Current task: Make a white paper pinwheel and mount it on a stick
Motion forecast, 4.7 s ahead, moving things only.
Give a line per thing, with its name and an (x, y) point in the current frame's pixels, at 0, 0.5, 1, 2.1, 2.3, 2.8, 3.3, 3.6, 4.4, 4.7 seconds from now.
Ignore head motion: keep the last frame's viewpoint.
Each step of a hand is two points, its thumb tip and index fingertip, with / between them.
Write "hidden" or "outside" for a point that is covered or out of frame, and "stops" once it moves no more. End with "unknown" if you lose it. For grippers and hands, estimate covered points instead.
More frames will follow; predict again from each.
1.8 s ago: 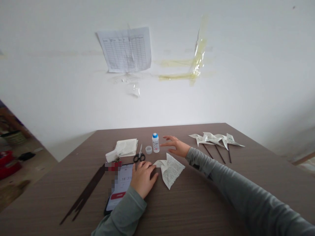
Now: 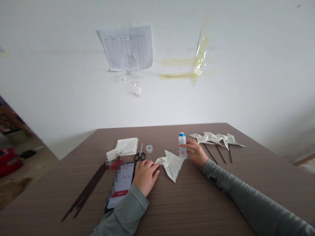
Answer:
white glue bottle with blue top: (183, 146) (184, 148) (178, 151) (175, 152) (180, 148) (180, 146) (182, 146) (182, 146) (167, 144) (159, 142)
partly folded white paper pinwheel: (171, 165) (173, 165) (173, 167) (173, 168) (174, 166) (174, 166) (173, 166) (174, 167) (165, 170) (163, 169)
left hand: (156, 169)/(160, 166) (159, 169)/(162, 166) (162, 168)/(164, 165) (166, 171)/(165, 165) (165, 172)/(164, 165) (163, 171)/(164, 164) (164, 171)/(164, 165) (164, 172)/(164, 165) (154, 176)/(157, 166) (152, 176)/(155, 166)
right hand: (185, 149)/(177, 146) (179, 151)/(178, 144) (172, 155)/(177, 156) (170, 156)/(175, 157) (174, 151)/(177, 151) (182, 148)/(177, 142) (180, 148)/(185, 150) (180, 151)/(188, 145) (164, 148)/(167, 143) (155, 146)/(159, 142)

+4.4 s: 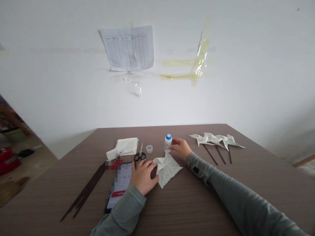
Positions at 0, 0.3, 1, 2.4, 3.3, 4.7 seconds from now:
white glue bottle with blue top: (168, 144) (160, 142) stops
left hand: (155, 175)/(158, 166) (153, 175)/(156, 166) (154, 177)/(157, 166) (162, 172)/(164, 163) (163, 176)/(167, 164) (163, 176)/(168, 168)
right hand: (165, 148)/(168, 142) (156, 146)/(160, 141) (159, 147)/(159, 140) (173, 179)/(171, 172) (174, 167)/(169, 166) (173, 168)/(170, 169)

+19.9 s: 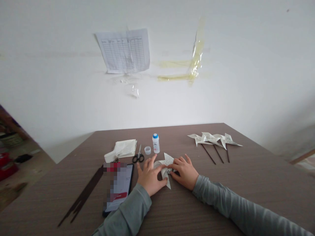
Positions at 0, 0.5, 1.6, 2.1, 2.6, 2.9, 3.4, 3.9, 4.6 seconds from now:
left hand: (164, 180)/(166, 168) (163, 180)/(165, 169) (161, 179)/(165, 169) (157, 176)/(160, 165) (153, 172)/(157, 161) (154, 170)/(157, 161) (160, 173)/(159, 166) (156, 171)/(155, 163) (151, 172)/(152, 166)
right hand: (170, 172)/(165, 170) (170, 173)/(165, 171) (170, 173)/(167, 171) (172, 167)/(169, 167) (178, 168)/(168, 167) (176, 170)/(169, 167) (172, 172)/(171, 168) (170, 157)/(164, 152) (162, 151)/(150, 147)

